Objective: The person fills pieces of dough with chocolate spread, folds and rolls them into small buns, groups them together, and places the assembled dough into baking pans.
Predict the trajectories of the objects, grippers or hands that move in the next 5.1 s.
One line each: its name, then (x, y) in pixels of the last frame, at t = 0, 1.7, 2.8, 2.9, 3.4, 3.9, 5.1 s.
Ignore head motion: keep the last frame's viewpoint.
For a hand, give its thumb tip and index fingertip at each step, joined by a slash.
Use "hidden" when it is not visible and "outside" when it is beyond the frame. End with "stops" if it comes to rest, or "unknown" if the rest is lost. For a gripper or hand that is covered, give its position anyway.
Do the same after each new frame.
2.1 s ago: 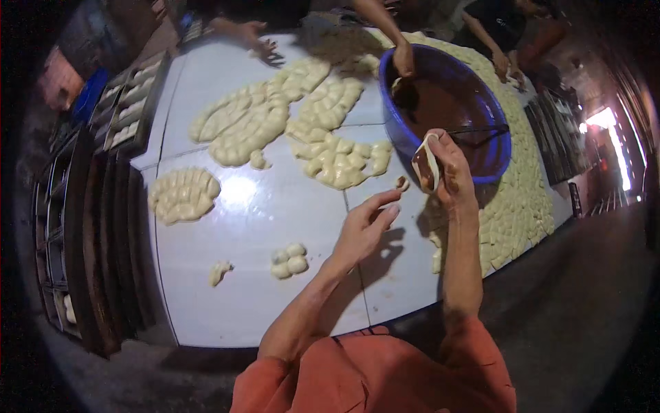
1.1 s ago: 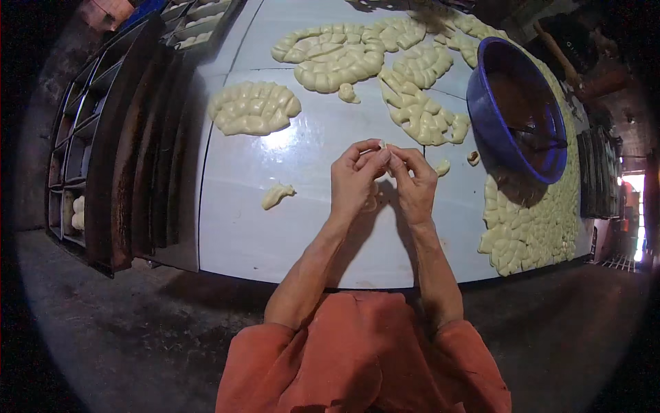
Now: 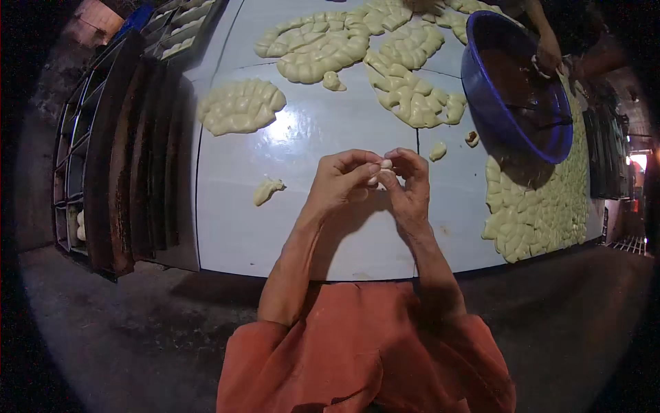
small piece of dough: (454, 108) (454, 109) (341, 161) (330, 166) (307, 171) (309, 170) (425, 158)
left hand: (375, 165)/(376, 159) (398, 173)/(394, 152) (327, 162)/(326, 150) (330, 172)/(315, 138) (312, 179)/(294, 140) (301, 168)/(300, 149) (428, 174)/(408, 119)
right hand: (382, 169)/(388, 157) (456, 117)/(464, 112) (359, 155)/(358, 149) (342, 159)/(345, 152) (311, 162)/(310, 160) (311, 169)/(315, 162) (413, 168)/(417, 149)

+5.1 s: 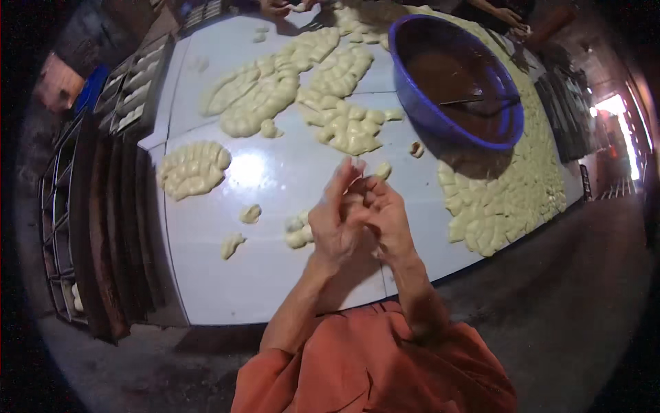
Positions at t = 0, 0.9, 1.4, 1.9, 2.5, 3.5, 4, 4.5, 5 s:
cluster of small dough buns: (299, 231) (299, 231) (299, 231) (299, 231) (299, 231) (312, 225) (316, 221) (296, 233) (308, 224)
small piece of dough: (357, 191) (438, 112) (404, 150) (334, 172) (323, 187) (326, 219) (326, 223) (312, 231) hidden
left hand: (363, 205)/(336, 157) (375, 191)/(370, 179) (384, 150)/(398, 151) (336, 175)/(328, 163) (323, 188)/(325, 176) (320, 240)/(306, 197) (322, 240)/(308, 199) (295, 249)/(285, 224) (236, 242)/(224, 234)
right hand: (352, 201)/(354, 181) (433, 112)/(433, 115) (412, 124)/(407, 122) (345, 184)/(338, 170) (328, 194)/(326, 184) (331, 217)/(327, 197) (328, 229)/(319, 201) (317, 240)/(305, 208) (252, 231)/(239, 211)

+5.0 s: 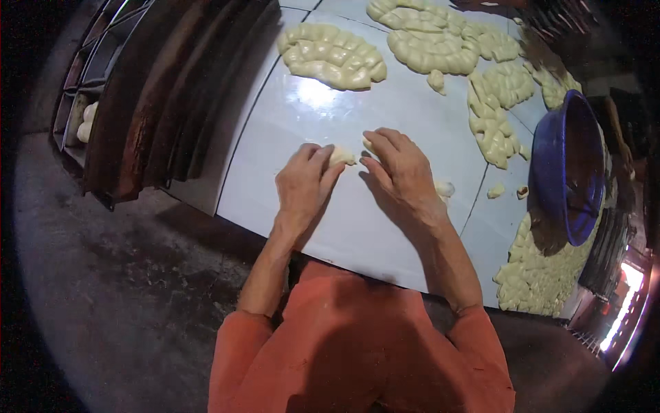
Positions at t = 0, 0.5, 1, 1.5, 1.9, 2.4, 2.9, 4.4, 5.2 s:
small piece of dough: (339, 157) (368, 162) (440, 182) (567, 199) (553, 179) (541, 201) (477, 171) (454, 204) (458, 203)
left hand: (339, 160)/(331, 142) (360, 163)/(357, 157) (453, 191)/(437, 134) (498, 229)/(496, 204) (485, 218)/(480, 204) (528, 185)/(526, 190) (474, 175)/(471, 164) (441, 207)/(459, 173) (459, 204)/(461, 168)
right hand: (369, 161)/(371, 132) (372, 163)/(367, 150) (439, 184)/(444, 169) (577, 193)/(572, 189) (549, 181)/(545, 178) (558, 192)/(555, 186) (475, 183)/(484, 167) (464, 201)/(461, 194) (488, 185)/(495, 178)

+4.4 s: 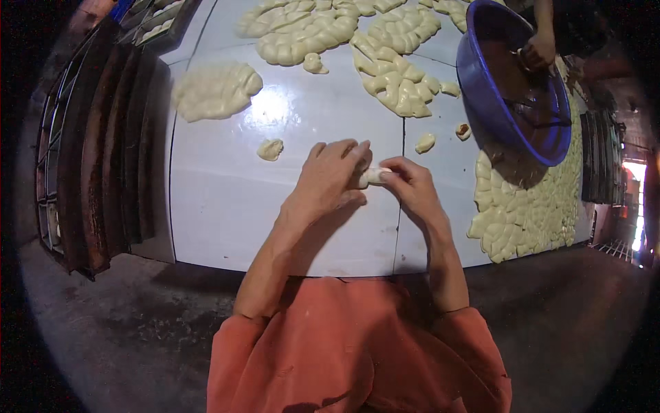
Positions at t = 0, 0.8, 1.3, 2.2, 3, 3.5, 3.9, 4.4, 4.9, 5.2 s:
small piece of dough: (425, 142) (422, 142) (394, 151) (490, 103) (423, 120) (390, 139) (387, 131) (375, 151) (379, 171) hidden
left hand: (364, 184)/(367, 142) (379, 174)/(367, 136) (384, 154)/(379, 133) (416, 160)/(410, 142) (402, 116)/(408, 112) (387, 112)/(389, 110) (384, 131)/(388, 121) (379, 145)/(380, 142) (362, 188)/(359, 144) (358, 183)/(361, 137)
right hand: (390, 167)/(387, 161) (418, 139)/(425, 129) (398, 153)/(399, 141) (489, 99)/(489, 99) (431, 123)/(438, 102) (397, 126)/(389, 119) (394, 135)/(399, 122) (386, 139)/(390, 137) (383, 161)/(381, 146) (371, 189)/(368, 157)

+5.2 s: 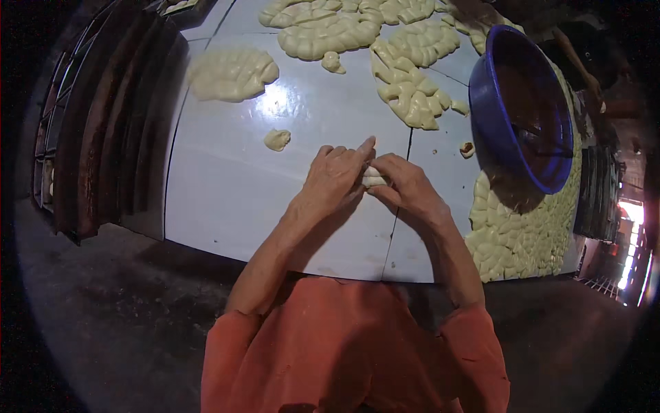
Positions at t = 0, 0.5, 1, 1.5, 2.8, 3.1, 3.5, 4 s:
cluster of small dough buns: (371, 178) (338, 173) (319, 196) (43, 127) (70, 117) stops
left hand: (361, 185)/(372, 140) (328, 191)/(332, 148) (303, 199)/(303, 184) (47, 145)/(45, 111) (48, 147)/(51, 133) (110, 301)/(89, 252) (177, 204)/(205, 161) (220, 183)/(271, 160)
right hand: (373, 193)/(374, 161) (349, 192)/(351, 147) (322, 202)/(327, 180) (47, 135)/(52, 102) (62, 92)/(87, 68) (103, 166)/(111, 156) (175, 182)/(186, 149) (252, 122)/(272, 92)

